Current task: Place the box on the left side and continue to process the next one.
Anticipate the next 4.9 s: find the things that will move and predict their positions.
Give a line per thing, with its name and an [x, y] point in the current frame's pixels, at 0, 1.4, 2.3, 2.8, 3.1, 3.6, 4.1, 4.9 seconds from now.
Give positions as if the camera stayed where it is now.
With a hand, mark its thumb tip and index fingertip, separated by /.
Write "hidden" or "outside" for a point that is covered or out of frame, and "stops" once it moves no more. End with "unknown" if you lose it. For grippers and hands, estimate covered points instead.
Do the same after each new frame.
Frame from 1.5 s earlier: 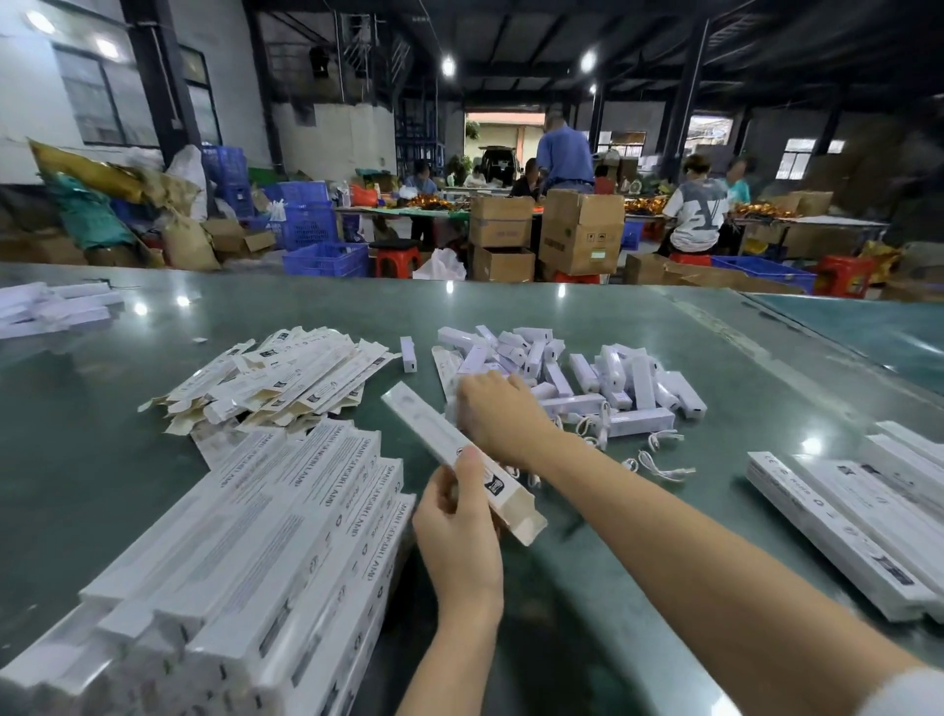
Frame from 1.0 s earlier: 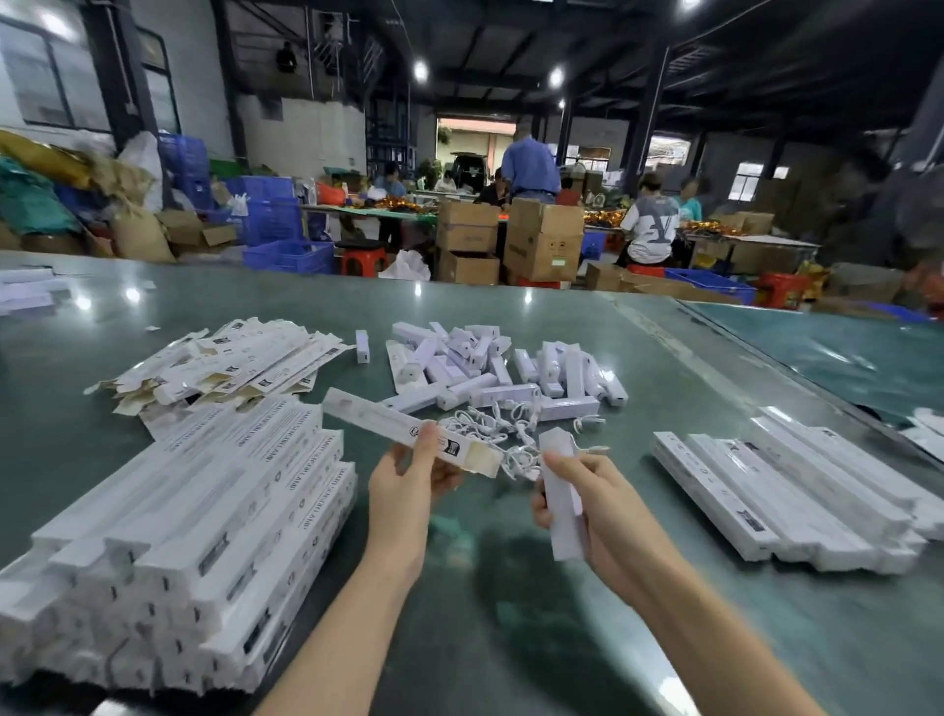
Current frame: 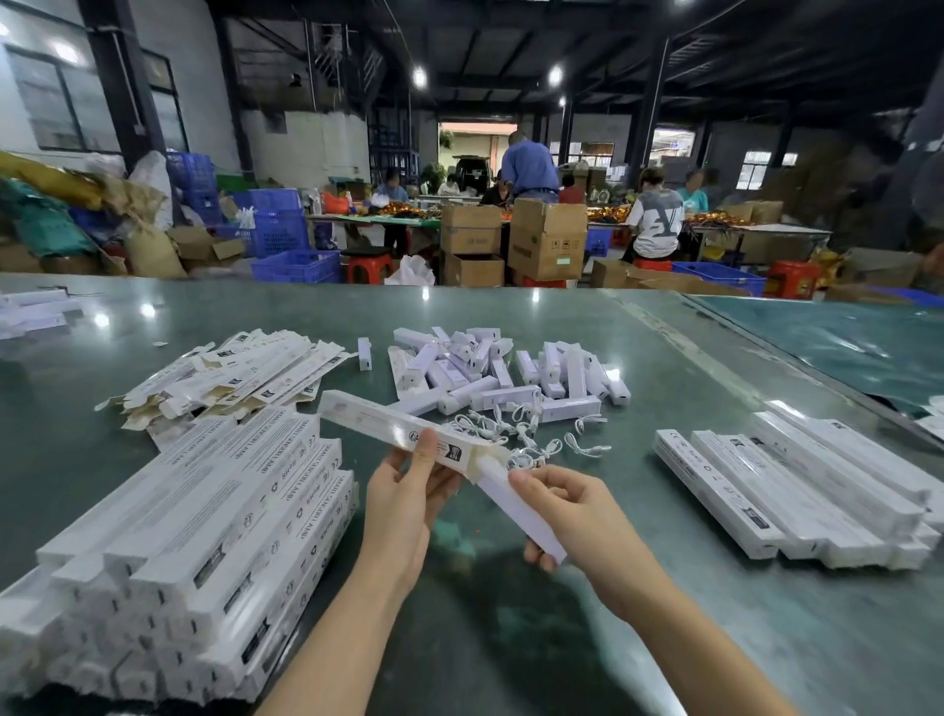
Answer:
long white printed box: [406, 433] [456, 450] [400, 431] [404, 425] [415, 431] [412, 428] [401, 435] [443, 432]
coiled white USB cable: hidden hidden [514, 459] [522, 437] [470, 472] [452, 514] [513, 463] [520, 471]
left hand: [432, 431]/[445, 429] [485, 444]/[518, 453] [383, 417]/[418, 430] [385, 416]/[420, 431] [398, 420]/[436, 441] [396, 417]/[433, 430] [419, 425]/[442, 429] [469, 446]/[479, 443]
right hand: [509, 472]/[505, 490] [493, 474]/[489, 498] [526, 452]/[535, 477] [538, 433]/[529, 432] [474, 473]/[474, 473] [467, 520]/[476, 543] [527, 479]/[531, 487] [517, 477]/[519, 490]

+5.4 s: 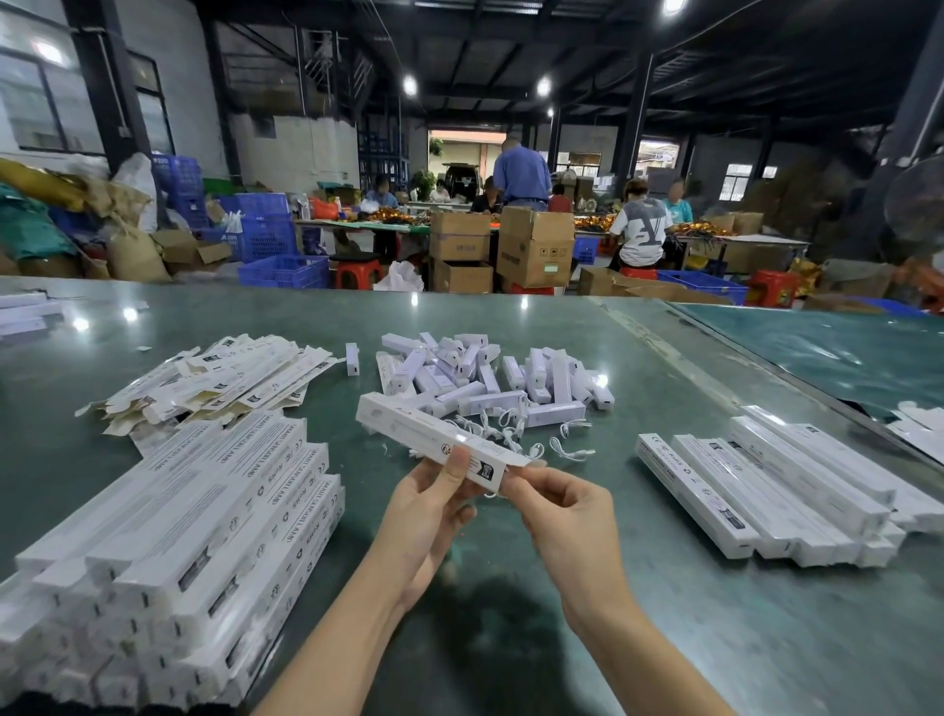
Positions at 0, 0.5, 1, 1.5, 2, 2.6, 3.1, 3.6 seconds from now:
long white printed box: [435, 440] [426, 449] [438, 450] [432, 448] [433, 448] [439, 450] [445, 444] [461, 450]
right hand: [499, 477]/[494, 488] [504, 484]/[508, 450] [507, 481]/[508, 470] [509, 480]/[510, 469] [514, 472]/[510, 449] [511, 476]/[512, 454] [501, 485]/[508, 457] [460, 524]/[455, 497]

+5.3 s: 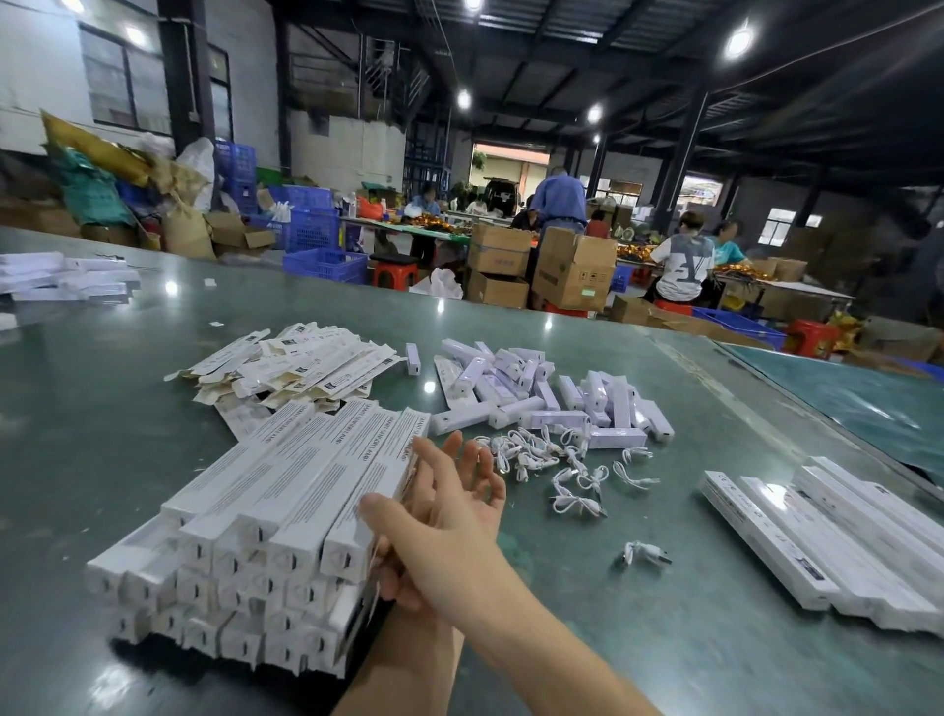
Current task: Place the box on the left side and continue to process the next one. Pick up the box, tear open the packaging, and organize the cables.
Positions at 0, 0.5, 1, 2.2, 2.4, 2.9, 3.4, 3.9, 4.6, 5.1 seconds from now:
long white printed box: hidden hidden hidden [300, 364] [357, 366] [371, 372] [426, 350] [522, 446] [592, 447] [538, 451]
right hand: [357, 493]/[406, 431] [327, 490]/[386, 421] [429, 359]/[433, 399] [338, 369]/[351, 365] [379, 359]/[381, 348] [383, 418]/[365, 411] [428, 368]/[429, 370] [548, 530]/[531, 521] [633, 496]/[642, 467] [571, 517]/[589, 484]

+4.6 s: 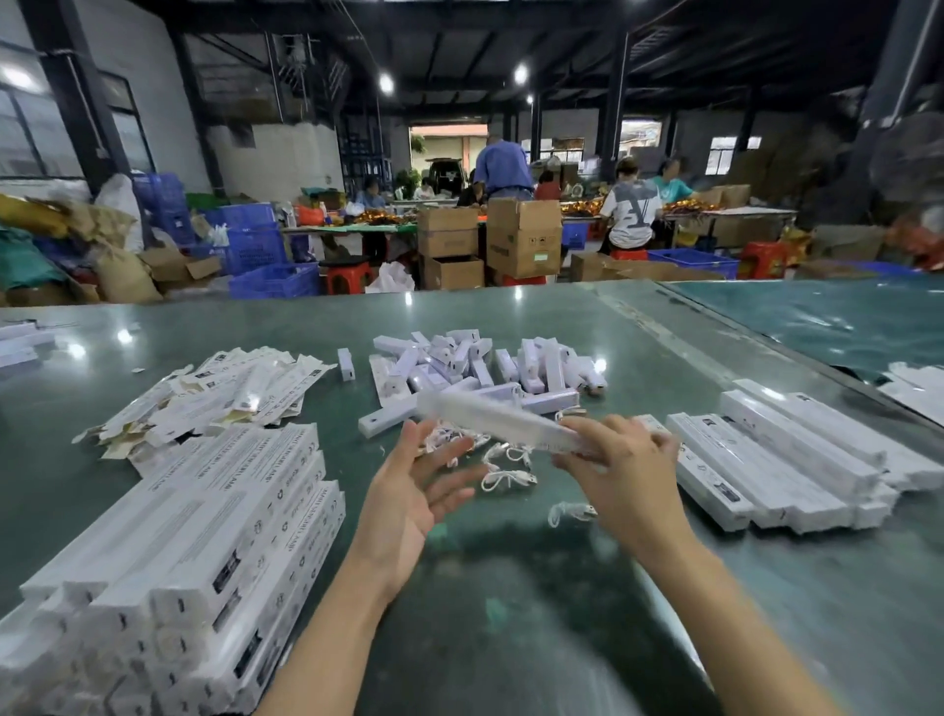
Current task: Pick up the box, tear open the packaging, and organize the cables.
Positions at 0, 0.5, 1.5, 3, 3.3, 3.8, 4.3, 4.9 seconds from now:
long white printed box: [504, 421] [444, 438] [417, 438] [476, 451] [480, 443] [381, 440] [384, 437] [402, 434]
white bar lamp: [549, 402] [549, 402] [549, 402] [549, 402] [549, 402] [535, 404] [523, 427] [506, 463]
left hand: [421, 427]/[448, 415] [447, 447]/[467, 450] [427, 437]/[453, 436] [447, 463]/[450, 413] [447, 437]/[471, 473] [391, 435]/[401, 451] [400, 432]/[399, 444] [420, 431]/[419, 450]
right hand: [551, 460]/[555, 430] [484, 497]/[496, 460] [495, 463]/[498, 449] [471, 482]/[488, 411] [490, 476]/[495, 440] [538, 397]/[539, 384] [538, 396]/[531, 387] [461, 492]/[491, 464]

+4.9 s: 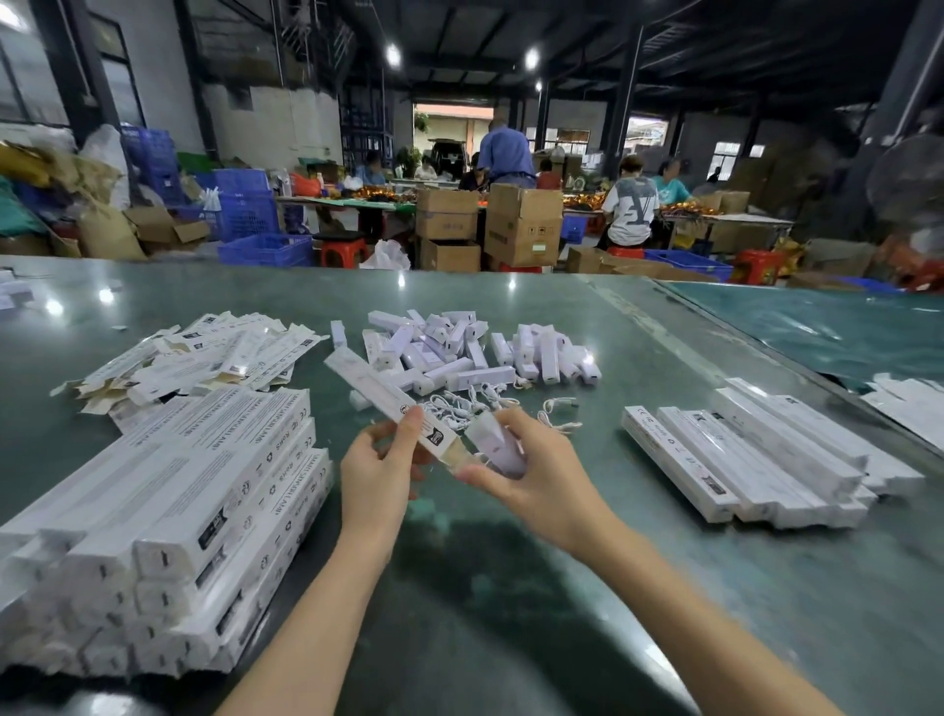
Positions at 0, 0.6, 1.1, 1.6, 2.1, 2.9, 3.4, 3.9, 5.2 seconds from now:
long white printed box: [395, 406] [442, 432] [408, 419] [407, 419] [412, 422] [427, 418] [395, 415] [370, 398] [390, 393]
white bar lamp: [497, 443] [508, 440] [537, 426] [541, 419] [524, 429] hidden hidden hidden hidden
left hand: [414, 404]/[411, 424] [444, 412]/[445, 450] [426, 409]/[445, 429] [437, 413]/[460, 428] [442, 417]/[468, 434] [462, 423]/[468, 427] [415, 406]/[438, 424] [359, 394]/[395, 405] [375, 394]/[412, 404]
right hand: [453, 467]/[484, 441] [462, 480]/[492, 417] [508, 424]/[536, 441] [538, 407]/[576, 392] [505, 426]/[530, 411] [472, 463]/[454, 458] [546, 408]/[531, 408] [492, 382]/[485, 365] [467, 456]/[465, 454]

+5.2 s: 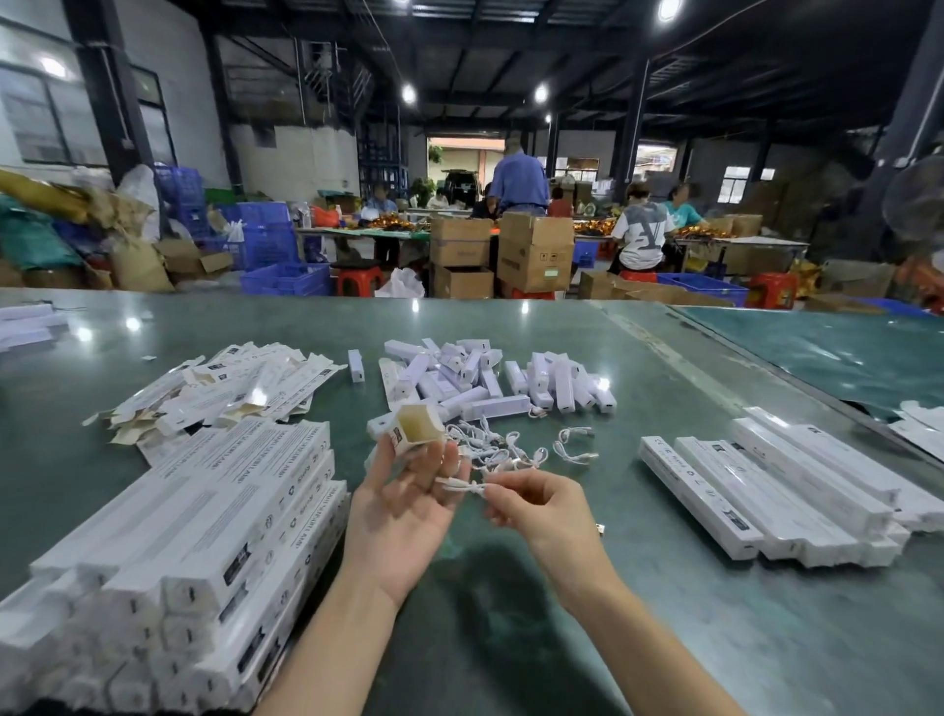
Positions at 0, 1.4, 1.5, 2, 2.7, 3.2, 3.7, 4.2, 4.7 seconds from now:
long white printed box: [409, 427] [425, 447] [432, 449] [430, 448] [418, 451] [428, 454] [435, 463] [422, 456] [422, 458]
coiled white USB cable: [463, 486] [497, 466] [497, 467] [496, 467] [495, 467] [497, 460] [509, 469] hidden hidden
left hand: [393, 428]/[429, 437] [448, 448]/[469, 453] [456, 452]/[478, 457] [454, 451]/[482, 454] [444, 450]/[467, 448] [454, 453]/[483, 458] [464, 459]/[488, 461] [458, 458]/[477, 458] [461, 456]/[480, 453]
right hand: [484, 489]/[482, 488] [492, 467]/[497, 473] [493, 469]/[495, 474] [487, 471]/[488, 474] [482, 500]/[493, 450] [501, 472]/[503, 463] [515, 471]/[514, 468] [526, 457]/[513, 448] [502, 471]/[496, 450]

